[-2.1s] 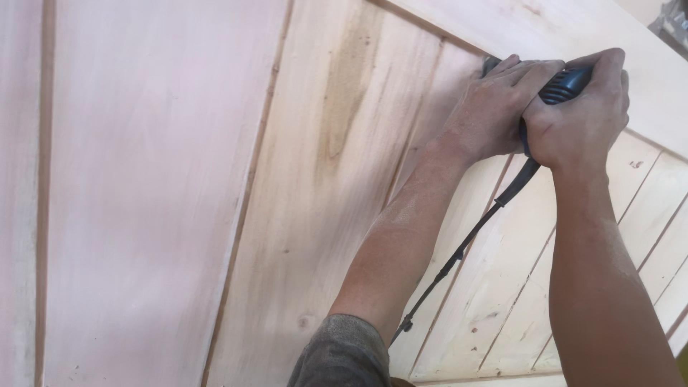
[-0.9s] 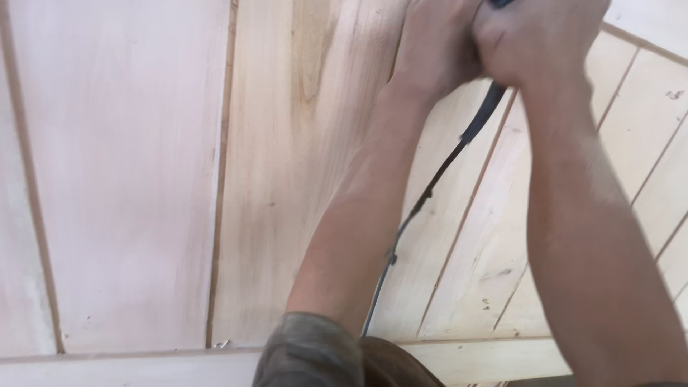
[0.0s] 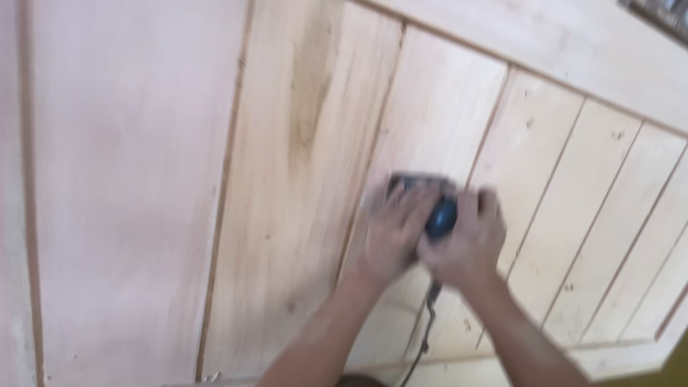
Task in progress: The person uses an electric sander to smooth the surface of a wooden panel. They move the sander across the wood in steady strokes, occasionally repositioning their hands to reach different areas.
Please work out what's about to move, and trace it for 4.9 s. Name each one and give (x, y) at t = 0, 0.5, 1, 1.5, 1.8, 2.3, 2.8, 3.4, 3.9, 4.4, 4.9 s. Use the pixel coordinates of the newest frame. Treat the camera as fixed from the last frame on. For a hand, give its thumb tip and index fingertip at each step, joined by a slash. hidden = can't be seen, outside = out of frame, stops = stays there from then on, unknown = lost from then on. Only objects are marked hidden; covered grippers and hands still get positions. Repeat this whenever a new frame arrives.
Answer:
blue corded electric sander: (430, 210) (440, 227) (448, 222) (417, 332) (435, 294) (402, 284) (388, 305) (421, 357) (489, 343) (459, 350) (445, 351)
left hand: (431, 207)/(440, 175) (433, 217)/(449, 189) (442, 235)/(455, 206) (406, 337)/(422, 318) (425, 310)/(436, 281) (395, 307)/(393, 276) (383, 324)/(385, 296) (416, 366)/(423, 344) (486, 362)/(490, 335) outside/(454, 370) outside/(431, 363)
right hand: (430, 206)/(454, 175) (437, 216)/(461, 188) (442, 231)/(472, 217) (413, 343)/(435, 326) (431, 301)/(451, 299) (402, 297)/(418, 292) (384, 319)/(403, 312) (416, 366)/(435, 350) (483, 347)/(504, 341) (464, 363)/(468, 355) (443, 362)/(451, 359)

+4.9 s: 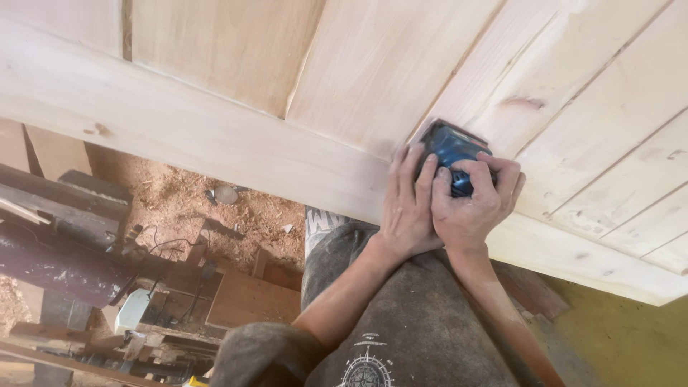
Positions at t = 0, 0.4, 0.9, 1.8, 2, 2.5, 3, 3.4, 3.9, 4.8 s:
blue corded electric sander: (451, 159) (528, 82) (514, 84) (434, 151) (420, 145) (444, 153) (480, 131) (477, 147) (538, 116) (606, 32)
left hand: (457, 210)/(430, 159) (522, 152)/(516, 72) (505, 153)/(498, 82) (430, 189)/(415, 150) (430, 191)/(412, 153) (434, 191)/(418, 155) (483, 174)/(473, 132) (483, 175)/(476, 140) (533, 161)/(525, 110) (477, 48)/outside
right hand: (443, 174)/(455, 170) (530, 105)/(539, 100) (517, 110)/(528, 108) (426, 156)/(438, 157) (423, 156)/(437, 158) (429, 156)/(443, 159) (492, 140)/(504, 142) (482, 141)/(496, 146) (537, 109)/(558, 114) (603, 43)/(630, 39)

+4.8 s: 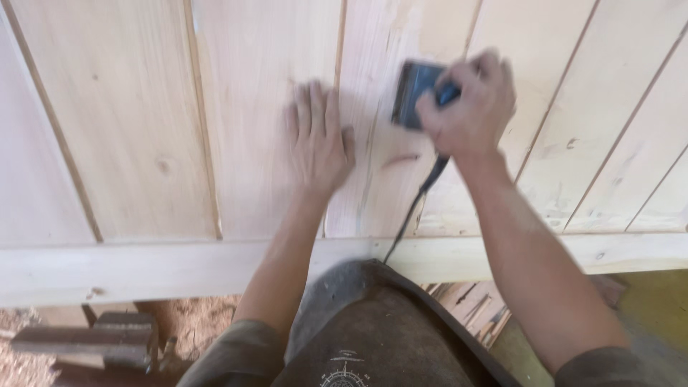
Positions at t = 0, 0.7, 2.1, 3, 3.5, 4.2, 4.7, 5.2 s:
blue corded electric sander: (430, 97) (456, 18) (405, 14) outside outside outside outside outside
left hand: (348, 136)/(331, 96) (339, 108)/(340, 71) (417, 83)/outside outside outside outside outside (469, 16)/outside
right hand: (433, 103)/(448, 96) (467, 38)/(479, 25) (405, 26)/outside outside outside outside outside outside

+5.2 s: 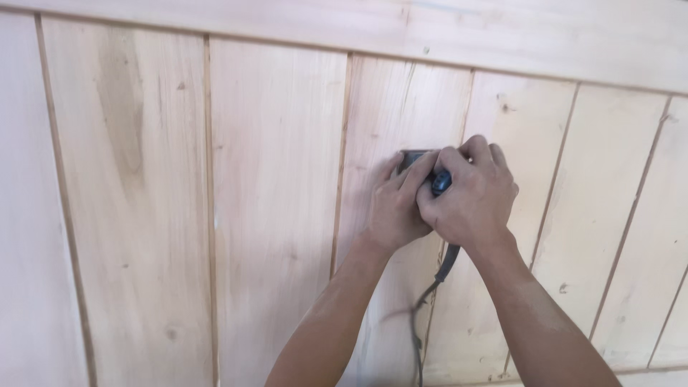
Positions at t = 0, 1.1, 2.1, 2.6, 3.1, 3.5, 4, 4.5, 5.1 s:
blue corded electric sander: (432, 183) (441, 105) (409, 283) (393, 350) (406, 330) (428, 239) (401, 358) (462, 250) (485, 308)
left hand: (448, 197)/(445, 135) (450, 141)/(448, 84) (409, 293)/(414, 255) (394, 342)/(398, 315) (404, 330)/(408, 300) (430, 259)/(426, 222) (393, 366)/(398, 339) (458, 261)/(464, 240) (477, 320)/(481, 293)
right hand: (434, 165)/(444, 149) (442, 126)/(452, 117) (406, 290)/(413, 266) (382, 333)/(390, 325) (401, 331)/(411, 313) (430, 244)/(439, 242) (394, 374)/(404, 361) (454, 257)/(476, 239) (478, 316)/(495, 303)

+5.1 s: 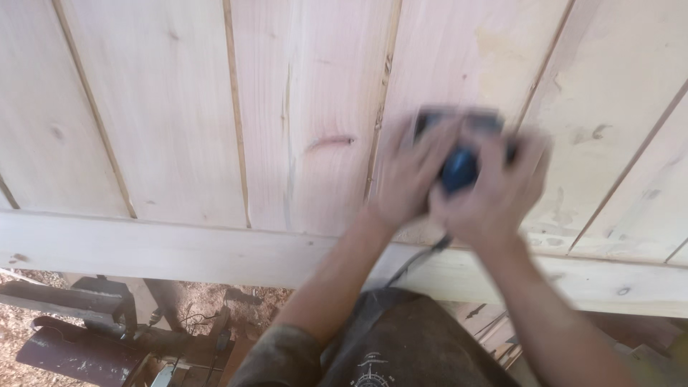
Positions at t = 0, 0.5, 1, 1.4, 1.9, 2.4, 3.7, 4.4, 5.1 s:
blue corded electric sander: (458, 154) (429, 216) (406, 234) (436, 240) (483, 192) (441, 202) (473, 120) (457, 124) outside
left hand: (448, 175)/(454, 130) (421, 221)/(436, 194) (402, 244)/(413, 217) (423, 251)/(439, 229) (461, 204)/(488, 172) (424, 209)/(444, 175) (416, 116)/(428, 72) (382, 35)/outside (371, 28)/outside
right hand: (448, 166)/(471, 143) (420, 228)/(438, 204) (388, 247)/(412, 228) (422, 259)/(440, 241) (466, 197)/(499, 177) (422, 211)/(446, 182) (459, 145)/(492, 116) (438, 126)/(463, 105) outside

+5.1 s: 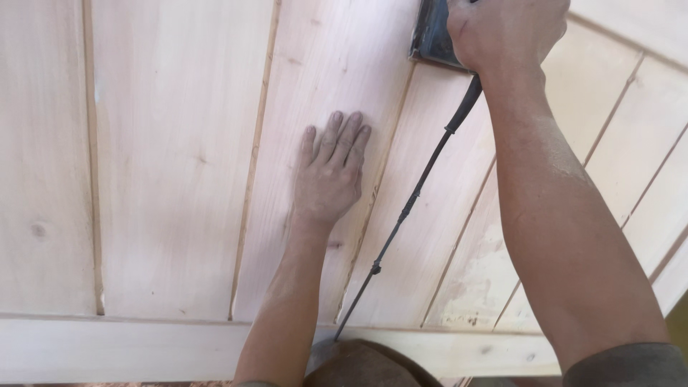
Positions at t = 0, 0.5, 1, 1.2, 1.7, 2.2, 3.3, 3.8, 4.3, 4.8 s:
blue corded electric sander: (454, 27) (481, 23) (530, 45) (508, 105) (497, 105) (476, 23) (438, 188) (433, 213) (453, 148) (421, 193)
left hand: (356, 159)/(364, 128) (345, 156)/(355, 127) (344, 158)/(352, 126) (346, 162)/(354, 127) (352, 169)/(359, 132) (355, 164)/(362, 128) (353, 159)/(364, 123) (360, 154)/(371, 121) (362, 150)/(373, 115) (370, 149)/(377, 115)
right hand: outside outside/(517, 5) (547, 19)/(579, 25) (515, 93)/(545, 81) (502, 90)/(530, 77) (490, 28)/(512, 12) (431, 198)/(448, 188) (430, 216)/(450, 208) (468, 166)/(487, 156) (420, 217)/(441, 213)

